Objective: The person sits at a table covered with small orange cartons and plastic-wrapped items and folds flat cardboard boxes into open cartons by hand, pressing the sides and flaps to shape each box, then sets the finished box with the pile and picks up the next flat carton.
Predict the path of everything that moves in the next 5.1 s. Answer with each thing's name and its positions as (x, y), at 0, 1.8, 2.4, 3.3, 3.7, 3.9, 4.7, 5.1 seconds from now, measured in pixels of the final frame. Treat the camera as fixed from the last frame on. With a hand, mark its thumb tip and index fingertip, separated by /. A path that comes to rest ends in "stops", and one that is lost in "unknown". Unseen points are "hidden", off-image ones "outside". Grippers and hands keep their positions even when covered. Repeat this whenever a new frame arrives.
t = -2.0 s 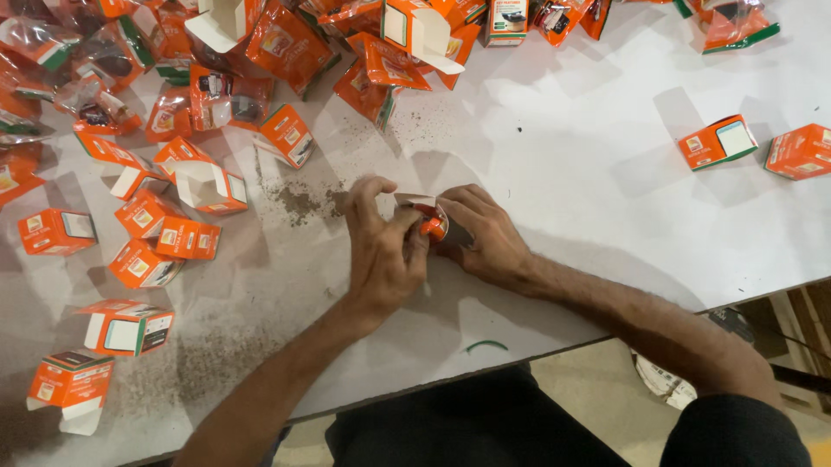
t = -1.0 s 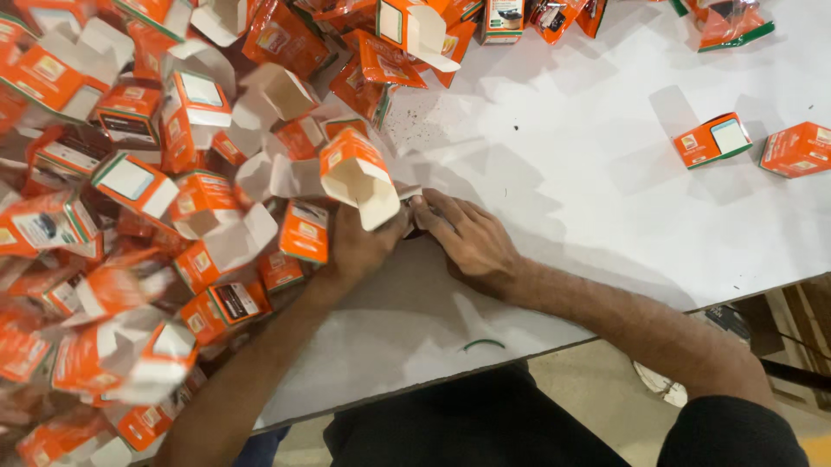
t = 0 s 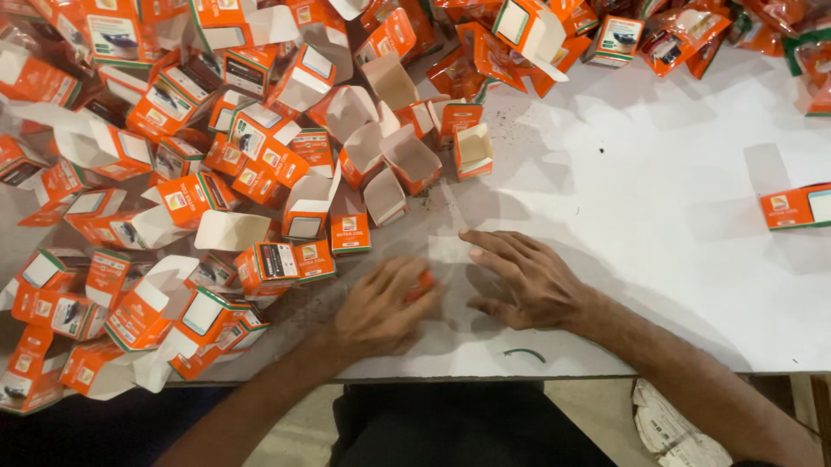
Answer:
orange carton: hidden (525, 124) (480, 248) (513, 245) (491, 252) (480, 246) (470, 240) (475, 250)
orange plastic-wrapped item: hidden hidden hidden (479, 238) (460, 247) (464, 244) hidden hidden
right hand: (474, 299)/(477, 248) (479, 189)/(487, 148) (485, 247)/(475, 216) (496, 241)/(483, 222) (476, 283)/(469, 223) (484, 278)/(479, 225) (481, 268)/(474, 238) (481, 269)/(486, 242)

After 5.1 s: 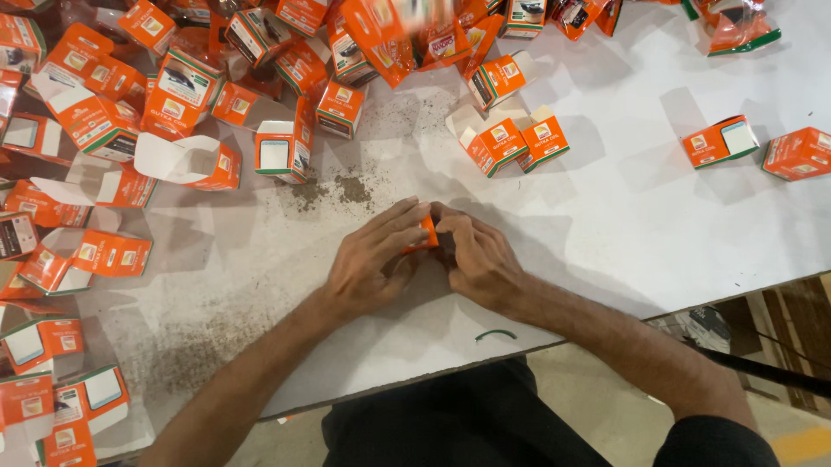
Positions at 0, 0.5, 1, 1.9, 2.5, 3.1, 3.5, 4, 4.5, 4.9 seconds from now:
orange carton: (426, 233) (367, 229) (234, 198) stops
orange carton: (496, 145) (496, 145) (512, 156) (431, 231) (429, 233) (412, 224) (415, 225) (419, 232) (348, 217) (279, 202)
orange carton: hidden (433, 162) (433, 162) (433, 162) (433, 162) (433, 162) (433, 162) (433, 162) (433, 162) (514, 167)
orange plastic-wrapped item: hidden hidden hidden (408, 249) (419, 234) (407, 230) hidden hidden hidden hidden
left hand: (414, 258)/(420, 228) (372, 247)/(368, 237) (406, 71)/(403, 6) (384, 250)/(384, 230) (424, 229)/(408, 203) (399, 244)/(408, 215) (410, 234)/(411, 209) (411, 254)/(411, 244) (341, 235)/(348, 223) (447, 66)/(446, 3)
right hand: (444, 252)/(443, 224) (442, 233)/(466, 175) (485, 177)/(522, 142) (428, 263)/(426, 210) (427, 262)/(423, 210) (440, 255)/(425, 213) (442, 255)/(430, 224) (443, 256)/(445, 222) (464, 172)/(442, 144) (486, 201)/(502, 149)

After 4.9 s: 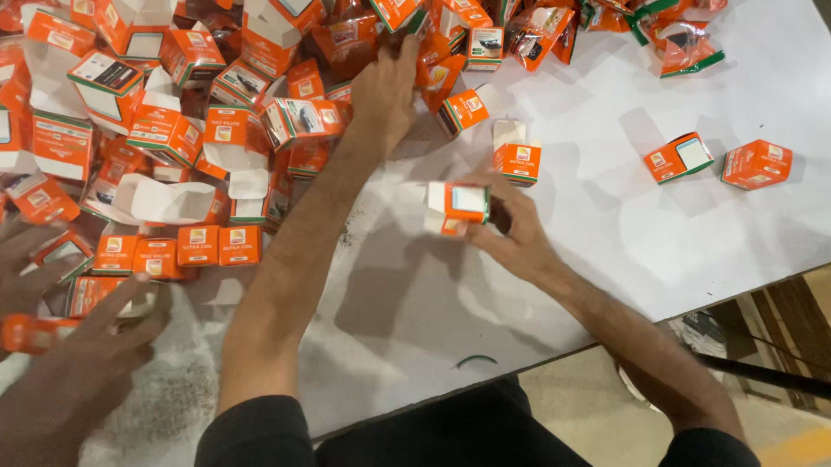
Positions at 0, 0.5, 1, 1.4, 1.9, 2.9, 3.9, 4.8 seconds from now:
orange carton: (460, 208) (428, 259) (418, 257) (401, 253) (409, 249) (422, 255) (238, 285) hidden
orange carton: (517, 160) (517, 160) (517, 160) (517, 160) (517, 160) (517, 160) (467, 219) (436, 250)
orange plastic-wrapped item: hidden (405, 278) (409, 260) (401, 251) (401, 252) hidden hidden hidden
orange plastic-wrapped item: hidden (436, 75) (436, 75) (436, 75) (436, 75) (436, 75) (434, 123) (434, 248)
left hand: (415, 100)/(408, 42) (403, 276)/(389, 279) (413, 284)/(419, 254) (407, 255)/(404, 237) (387, 260)/(410, 241) (415, 288)/(407, 276) (418, 130)/(422, 106) (436, 250)/(420, 222)
right hand: (456, 230)/(468, 178) (424, 283)/(419, 241) (429, 287)/(418, 240) (428, 280)/(426, 230) (429, 278)/(415, 240) (443, 279)/(443, 249) (467, 254)/(481, 196) (448, 280)/(453, 231)

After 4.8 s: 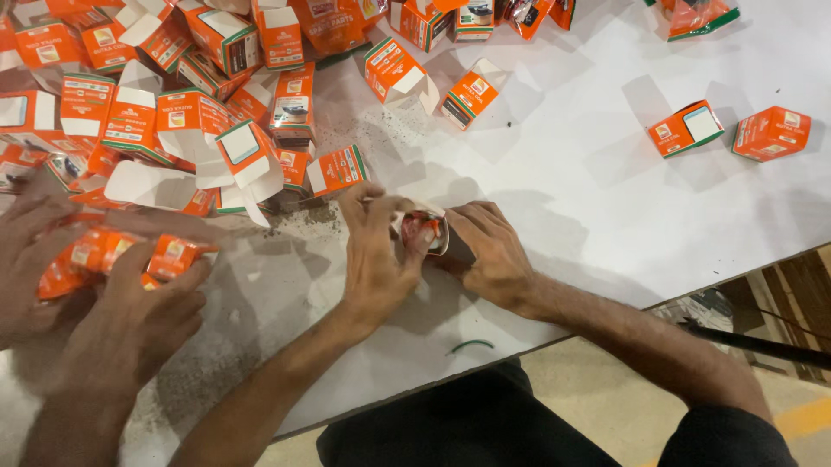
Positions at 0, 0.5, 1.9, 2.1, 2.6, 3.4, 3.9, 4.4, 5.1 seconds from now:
orange carton: (423, 233) (424, 231) (88, 230) stops
orange carton: (470, 97) (470, 97) (464, 97) (484, 121) (470, 183) (438, 237) (418, 226) (421, 227) (433, 233)
orange plastic-wrapped item: hidden hidden hidden hidden (502, 57) (429, 240) (420, 227) (421, 232) hidden
left hand: (425, 233)/(407, 205) (408, 237)/(416, 216) (334, 247)/(334, 227) (433, 123)/(450, 98) (473, 61)/(506, 31) (414, 249)/(420, 223) (420, 218)/(411, 206) (408, 215)/(410, 217) (424, 254)/(416, 246)
right hand: (439, 263)/(442, 212) (455, 258)/(430, 222) (445, 114)/(467, 66) (475, 139)/(497, 93) (465, 212)/(471, 157) (441, 257)/(436, 213) (432, 255)/(439, 209) (434, 257)/(425, 222) (441, 251)/(459, 222)

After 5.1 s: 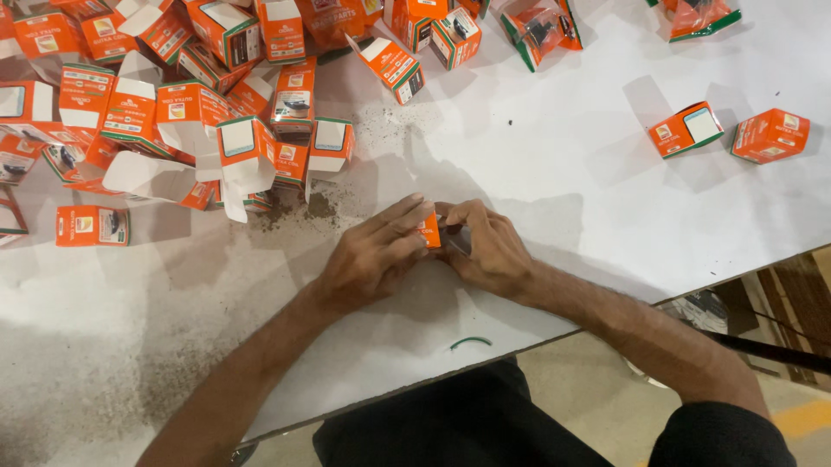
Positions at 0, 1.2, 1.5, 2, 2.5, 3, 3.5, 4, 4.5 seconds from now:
orange carton: (432, 230) (83, 272) stops
orange carton: (331, 144) (424, 183) (432, 205) (417, 215) (404, 214) (401, 215) (408, 217) (415, 219) (288, 228)
orange plastic-wrapped item: hidden outside (338, 55) (409, 221) (402, 213) (399, 211) hidden hidden hidden
left hand: (423, 250)/(415, 242) (368, 54)/(364, 9) (343, 83)/(326, 41) (400, 243)/(411, 218) (406, 209)/(383, 178) (395, 222)/(402, 198) (398, 219)/(401, 194) (404, 246)/(399, 232) (305, 251)/(304, 211)
right hand: (439, 248)/(458, 219) (424, 217)/(434, 163) (425, 238)/(429, 190) (424, 249)/(418, 204) (421, 245)/(418, 189) (423, 243)/(411, 196) (433, 240)/(427, 216) (435, 242)/(437, 214) (429, 158)/(450, 85)

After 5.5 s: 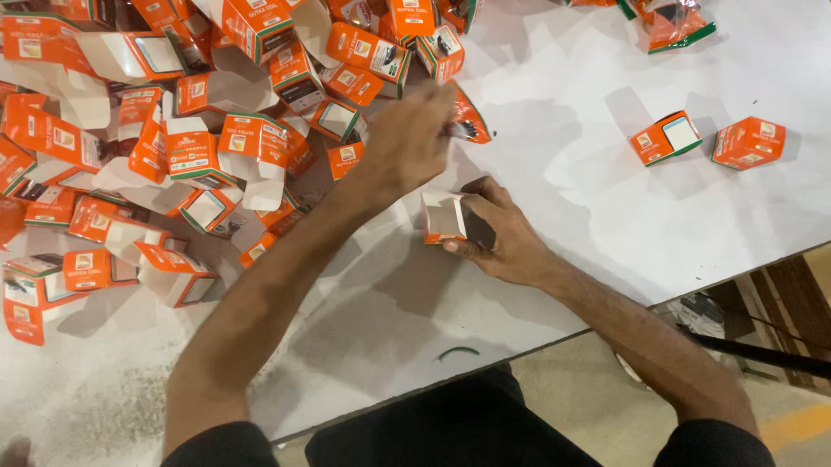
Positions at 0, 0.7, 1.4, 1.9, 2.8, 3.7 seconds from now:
orange carton: (449, 221) (435, 241) (418, 236) (411, 231) (420, 234) (252, 273)
orange plastic-wrapped item: (465, 117) (426, 241) (421, 237) (406, 228) hidden hidden
left hand: (444, 130)/(453, 105) (427, 269)/(418, 242) (422, 231)/(413, 214) (419, 233)/(410, 212) (416, 254)/(418, 235) (258, 271)/(236, 246)
right hand: (446, 246)/(447, 198) (435, 263)/(427, 221) (430, 258)/(449, 206) (450, 254)/(422, 214) (446, 256)/(446, 232) (370, 228)/(358, 178)

